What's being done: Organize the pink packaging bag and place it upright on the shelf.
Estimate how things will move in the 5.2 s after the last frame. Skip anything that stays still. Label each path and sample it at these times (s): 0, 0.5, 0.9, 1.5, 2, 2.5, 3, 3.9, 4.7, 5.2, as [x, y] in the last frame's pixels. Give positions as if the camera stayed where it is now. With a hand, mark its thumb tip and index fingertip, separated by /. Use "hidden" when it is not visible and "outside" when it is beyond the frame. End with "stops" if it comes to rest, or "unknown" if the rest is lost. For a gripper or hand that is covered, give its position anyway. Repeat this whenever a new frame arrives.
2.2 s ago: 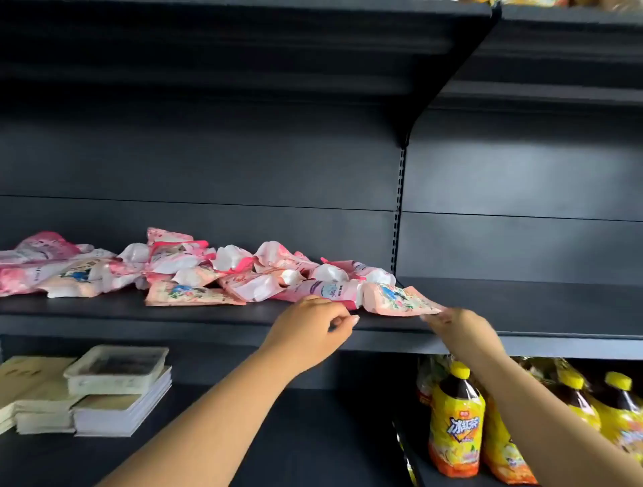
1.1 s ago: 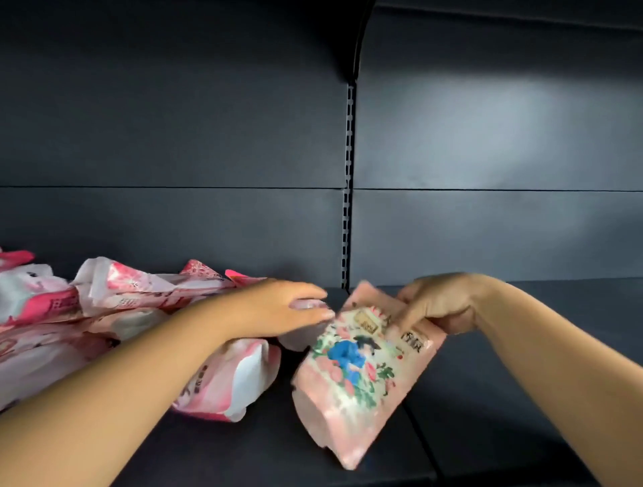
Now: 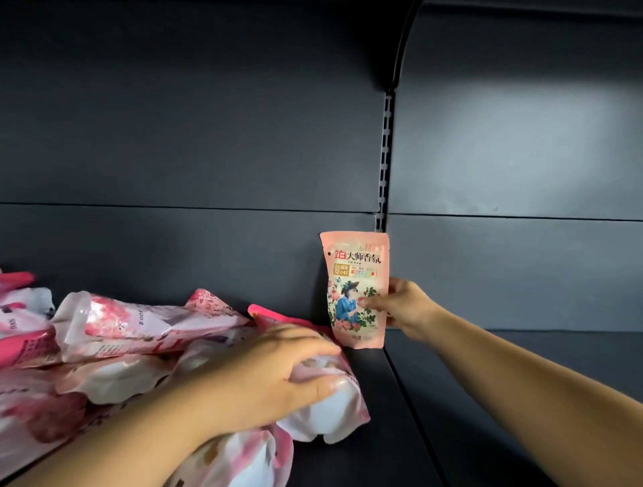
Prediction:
small peach floral pouch: [357, 289] [348, 286] [359, 287] [356, 275] [339, 286] [295, 242] [251, 262] [259, 270] [249, 276] [282, 243]
bright pink laundry detergent pouch: [320, 387] [310, 380] [308, 386] [262, 337] [226, 323] [214, 327] stops
left hand: [361, 382]/[362, 339] [307, 335]/[255, 368] [308, 359]/[268, 396] [256, 283]/[263, 281] [219, 277]/[221, 274] [237, 249]/[214, 221] [238, 246]/[233, 224] [219, 251]/[220, 250] [221, 272]/[232, 259] [251, 269]/[249, 260]
right hand: [357, 305]/[359, 294] [358, 305]/[360, 301] [367, 311]/[364, 303] [356, 301]/[353, 294] [346, 312]/[345, 300] [295, 257]/[290, 254] [244, 262]/[250, 262] [284, 250]/[277, 267] [293, 240]/[270, 288] [302, 248]/[294, 224]

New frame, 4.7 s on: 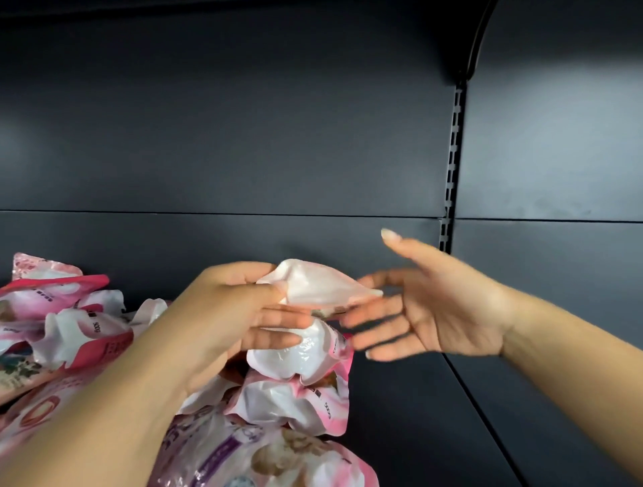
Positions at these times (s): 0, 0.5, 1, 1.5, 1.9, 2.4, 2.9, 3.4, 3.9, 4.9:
small peach floral pouch: [316, 287] [357, 254] [412, 261] [412, 299] [409, 299] [409, 299] hidden hidden hidden hidden
bright pink laundry detergent pouch: [299, 351] [299, 351] [299, 351] [304, 345] [317, 319] [381, 266] [392, 319] [439, 288] [424, 297] [445, 328]
bright pink laundry detergent pouch: [266, 457] [266, 457] [266, 457] [266, 457] [266, 457] [266, 457] [266, 457] [266, 457] [266, 457] outside
left hand: [290, 283]/[299, 269] [334, 283]/[324, 272] [309, 275]/[297, 278] [325, 350]/[316, 331] [315, 311]/[325, 275] [346, 293]/[362, 207] [374, 295]/[366, 260] [427, 266]/[416, 247] [413, 339]/[389, 285] outside/[249, 441]
right hand: [370, 250]/[337, 299] [378, 260]/[360, 231] [419, 270]/[415, 253] [407, 325]/[409, 312] [446, 274]/[455, 277] [381, 224]/[353, 228] [398, 227]/[397, 254] [439, 307]/[433, 307] [427, 348]/[423, 339] outside/[272, 431]

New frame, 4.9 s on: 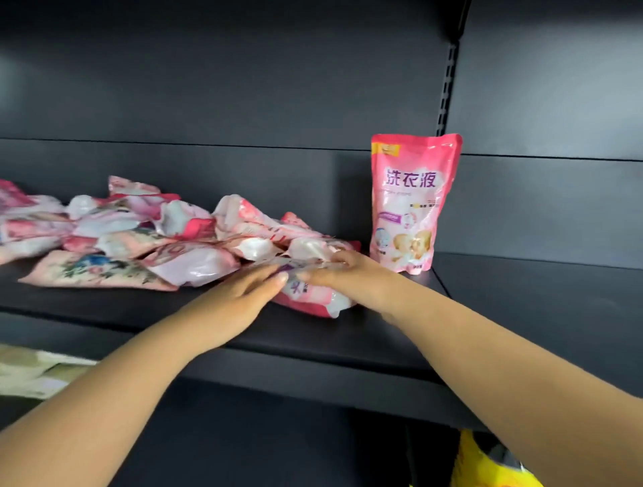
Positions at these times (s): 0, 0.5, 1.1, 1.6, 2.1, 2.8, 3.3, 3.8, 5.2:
bright pink laundry detergent pouch: [309, 288] [275, 343] [266, 372] [234, 323] [217, 335] [223, 329] [231, 323] [227, 374] [428, 180]
left hand: [290, 272]/[298, 254] [241, 355]/[236, 329] outside/[224, 319] [194, 351]/[190, 330] [205, 371]/[189, 340] [151, 343]/[179, 313] [130, 341]/[180, 324] [135, 352]/[178, 355] [419, 222]/[408, 174]
right hand: [290, 271]/[307, 261] [277, 405]/[294, 339] [334, 433]/[343, 359] [267, 341]/[278, 327] [237, 352]/[242, 317] [269, 320]/[250, 335] [286, 313]/[282, 340] [236, 427]/[246, 364] [435, 227]/[428, 209]

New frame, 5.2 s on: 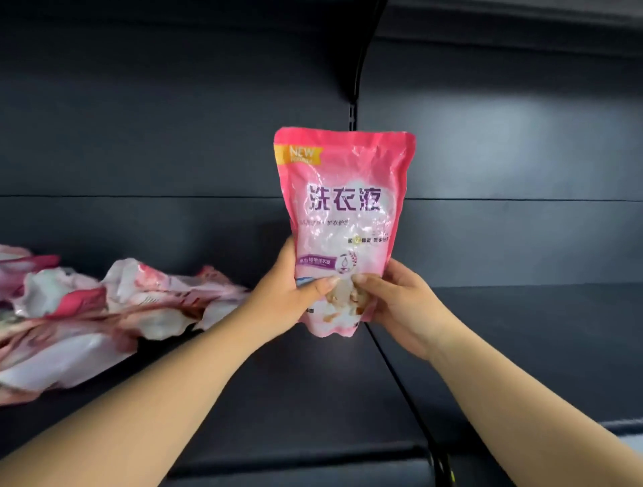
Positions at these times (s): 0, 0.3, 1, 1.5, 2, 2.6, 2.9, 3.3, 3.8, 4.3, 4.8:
bright pink laundry detergent pouch: [342, 231] [333, 261] [335, 257] [338, 246] stops
bright pink laundry detergent pouch: [221, 311] [221, 311] [276, 300] [250, 367] [226, 412] [211, 424] [199, 435] [198, 432] [207, 418] outside outside
left hand: [337, 275]/[321, 228] [331, 289]/[314, 252] [299, 302]/[292, 270] [254, 398]/[216, 387] [209, 408]/[195, 406] [183, 425]/[204, 387] [154, 453]/[179, 361] [172, 447]/[186, 394] [179, 411]/[174, 417] outside/[143, 469] outside
right hand: [353, 278]/[345, 261] [340, 292]/[336, 287] [346, 288]/[356, 284] [302, 321]/[313, 337] [243, 390]/[249, 376] [234, 401]/[260, 397] [246, 438]/[249, 364] [212, 436]/[222, 380] [253, 408]/[244, 378] outside/[211, 477] outside

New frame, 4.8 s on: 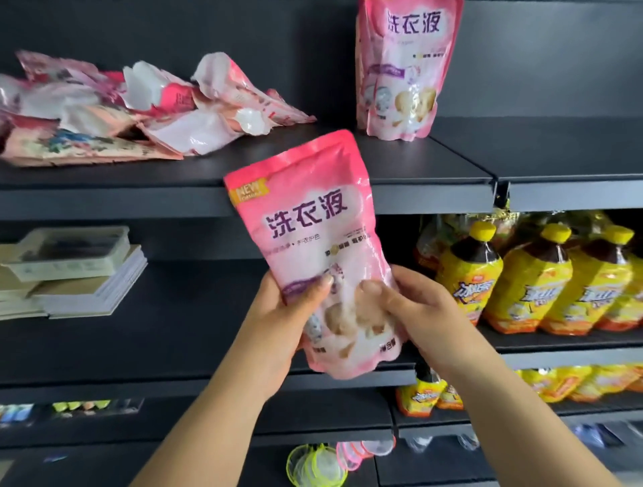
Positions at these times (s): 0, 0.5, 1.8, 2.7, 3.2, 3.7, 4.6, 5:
bright pink laundry detergent pouch: [320, 256] outside [419, 55] [424, 50] stops
pale pink perfumed detergent pouch: [191, 132] [191, 132] [191, 132] [182, 131] [190, 145] [201, 175] [205, 112] [201, 123]
left hand: [337, 279]/[322, 252] outside [423, 108]/[395, 64] [125, 141]/[129, 141] [113, 112]/[117, 108] [208, 220]/[207, 150] [169, 99]/[176, 99] [178, 115]/[171, 98]
right hand: [367, 287]/[351, 283] [450, 44]/[431, 30] [426, 65]/[412, 98] [183, 125]/[182, 86] [187, 128]/[182, 121] [203, 207]/[222, 148] [208, 115]/[209, 100] [211, 130]/[222, 111]

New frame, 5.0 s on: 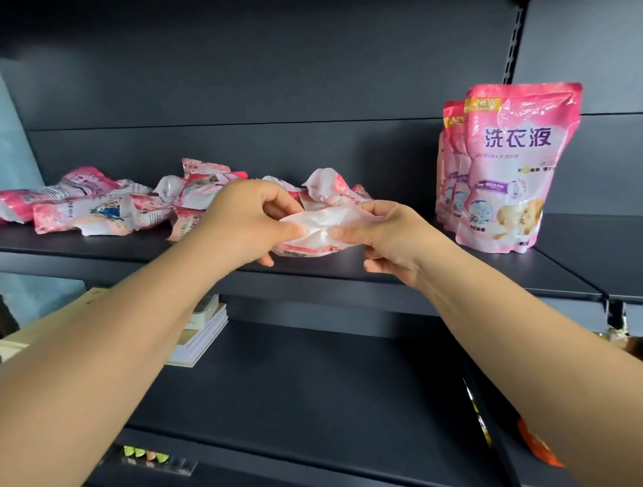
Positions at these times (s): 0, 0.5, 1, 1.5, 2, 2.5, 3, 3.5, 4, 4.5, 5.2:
pale pink perfumed detergent pouch: [320, 231] [311, 244] [321, 245] [318, 267] [302, 268] [322, 285] [320, 278] [323, 304] [398, 319] [569, 172] [562, 147]
left hand: [306, 227]/[307, 218] [306, 231]/[305, 236] [313, 223]/[297, 236] [314, 261]/[309, 246] [294, 274]/[266, 249] [322, 291]/[312, 267] [299, 282]/[299, 262] [309, 314]/[304, 285] [393, 342]/[354, 285] [558, 212]/[509, 183] [410, 230]/[422, 202]
right hand: [326, 236]/[335, 221] [331, 247]/[324, 236] [344, 227]/[375, 249] [330, 247]/[329, 259] [336, 262]/[328, 247] [327, 287]/[331, 263] [346, 279]/[336, 262] [342, 319]/[343, 274] [408, 329]/[375, 307] [583, 172]/[568, 178] [509, 173]/[493, 169]

